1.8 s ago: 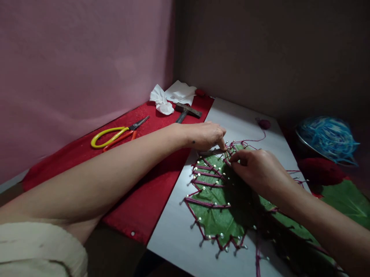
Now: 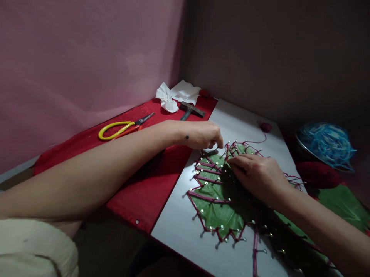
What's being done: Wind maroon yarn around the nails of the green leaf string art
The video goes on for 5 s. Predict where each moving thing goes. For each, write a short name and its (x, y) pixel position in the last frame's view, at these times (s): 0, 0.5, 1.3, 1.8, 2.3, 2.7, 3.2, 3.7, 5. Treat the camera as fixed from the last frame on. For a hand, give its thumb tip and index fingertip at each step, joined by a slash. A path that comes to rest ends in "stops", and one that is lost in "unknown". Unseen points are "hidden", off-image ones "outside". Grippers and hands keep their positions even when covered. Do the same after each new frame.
maroon yarn strand: (225, 156) (222, 155) (222, 149) (221, 149) (219, 154) (221, 156) (224, 156) (225, 156) (221, 146)
left hand: (211, 144)/(221, 151) (210, 145)/(217, 151) (209, 144)/(216, 151) (209, 144)/(215, 150) (211, 143)/(215, 150) (211, 142)/(219, 148) (216, 153)/(224, 157) (214, 153)/(214, 162) (207, 142)/(218, 151)
right hand: (234, 164)/(229, 167) (229, 158)/(226, 160) (229, 149)/(225, 152) (230, 150)/(229, 155) (229, 160)/(229, 165) (228, 162)/(223, 164) (231, 165)/(226, 161) (233, 166)/(230, 168) (220, 143)/(217, 144)

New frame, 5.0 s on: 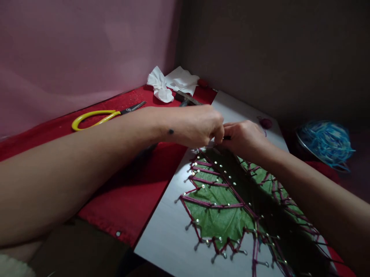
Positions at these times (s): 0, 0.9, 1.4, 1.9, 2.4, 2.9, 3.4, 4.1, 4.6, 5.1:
maroon yarn strand: (220, 143) (214, 148) (216, 147) (218, 150) (218, 150) (217, 147) (220, 146) (224, 127) (257, 129) (250, 137)
left hand: (205, 139)/(217, 149) (199, 135)/(205, 144) (194, 136)/(214, 149) (200, 145)/(200, 153) (198, 145)/(199, 153) (201, 146)/(202, 154) (197, 145)/(199, 153) (215, 141)/(207, 147) (210, 137)/(202, 142) (203, 135)/(197, 141)
right hand: (219, 140)/(216, 141) (222, 149)/(217, 154) (236, 153)/(217, 154) (223, 154)/(221, 155) (229, 154)/(221, 156) (227, 156)/(223, 159) (231, 145)/(225, 147) (232, 124)/(229, 125) (318, 130)/(319, 131) (307, 136)/(308, 128)

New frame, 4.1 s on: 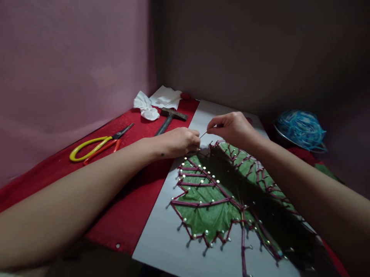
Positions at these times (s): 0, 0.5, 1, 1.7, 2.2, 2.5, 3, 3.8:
maroon yarn strand: (203, 134) (233, 130) (229, 138) (212, 145) (237, 147) (236, 149) (205, 150) (183, 151)
left hand: (198, 148)/(193, 154) (193, 145)/(187, 150) (186, 144)/(182, 150) (180, 152)/(172, 162) (181, 147)/(179, 157) (194, 147)/(186, 154) (183, 159)/(171, 158) (178, 159)/(168, 160)
right hand: (209, 130)/(208, 132) (285, 121)/(286, 122) (278, 128)/(278, 121) (243, 160)/(233, 159) (272, 163)/(264, 162) (273, 164)/(263, 163) (239, 165)/(220, 164) (198, 163)/(188, 167)

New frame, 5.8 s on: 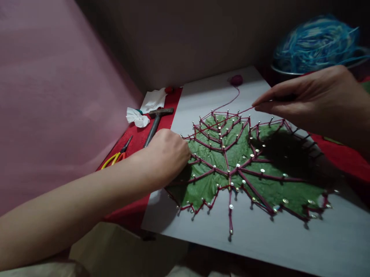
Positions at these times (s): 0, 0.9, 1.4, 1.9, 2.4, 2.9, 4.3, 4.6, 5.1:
maroon yarn strand: (228, 119) (205, 132) (188, 141) (165, 148) (163, 149) (165, 149) (166, 146) (165, 144) (175, 142)
left hand: (185, 158)/(174, 166) (166, 149)/(165, 155) (162, 152)/(163, 157) (162, 151)/(162, 156) (163, 153)/(162, 159) (163, 153)/(163, 158) (159, 159)/(161, 165) (158, 157)/(165, 163) (152, 157)/(158, 165)
right hand: (257, 106)/(254, 107) (246, 122)/(240, 122) (218, 135)/(215, 143) (173, 155)/(174, 156) (164, 161)/(174, 156) (172, 146)/(173, 151) (173, 141)/(176, 146) (172, 138)/(173, 145) (184, 137)/(188, 144)

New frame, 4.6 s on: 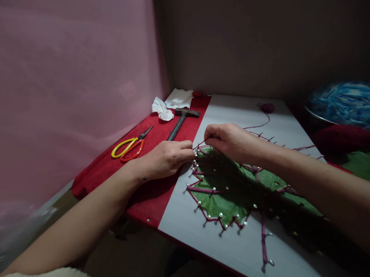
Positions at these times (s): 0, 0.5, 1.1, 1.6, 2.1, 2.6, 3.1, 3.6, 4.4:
maroon yarn strand: (199, 145) (213, 146) (233, 151) (234, 151) (222, 156) (228, 158) (231, 158) (237, 159) (227, 158)
left hand: (189, 156)/(191, 163) (185, 154)/(187, 163) (196, 151)/(193, 159) (201, 149)/(195, 154) (198, 154)/(190, 159) (194, 156)/(182, 161) (189, 165)/(188, 168) (196, 163)/(192, 170) (192, 161)/(186, 163)
right hand: (210, 141)/(208, 148) (227, 145)/(226, 152) (262, 157)/(258, 163) (272, 162)/(261, 165) unknown

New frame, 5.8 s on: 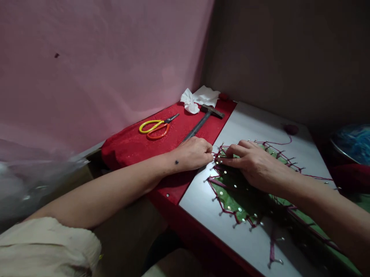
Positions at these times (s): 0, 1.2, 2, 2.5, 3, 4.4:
maroon yarn strand: (217, 155) (271, 141) (303, 160) (302, 160) (266, 157) (249, 159)
large dark red yarn ball: (353, 177) (353, 177) outside outside stops
left hand: (208, 157)/(204, 161) (212, 153)/(203, 159) (212, 153)/(203, 159) (212, 156)/(206, 163) (213, 156)/(206, 164) (220, 157)/(214, 160)
right hand: (240, 162)/(219, 165) (351, 134)/(345, 136) outside unknown

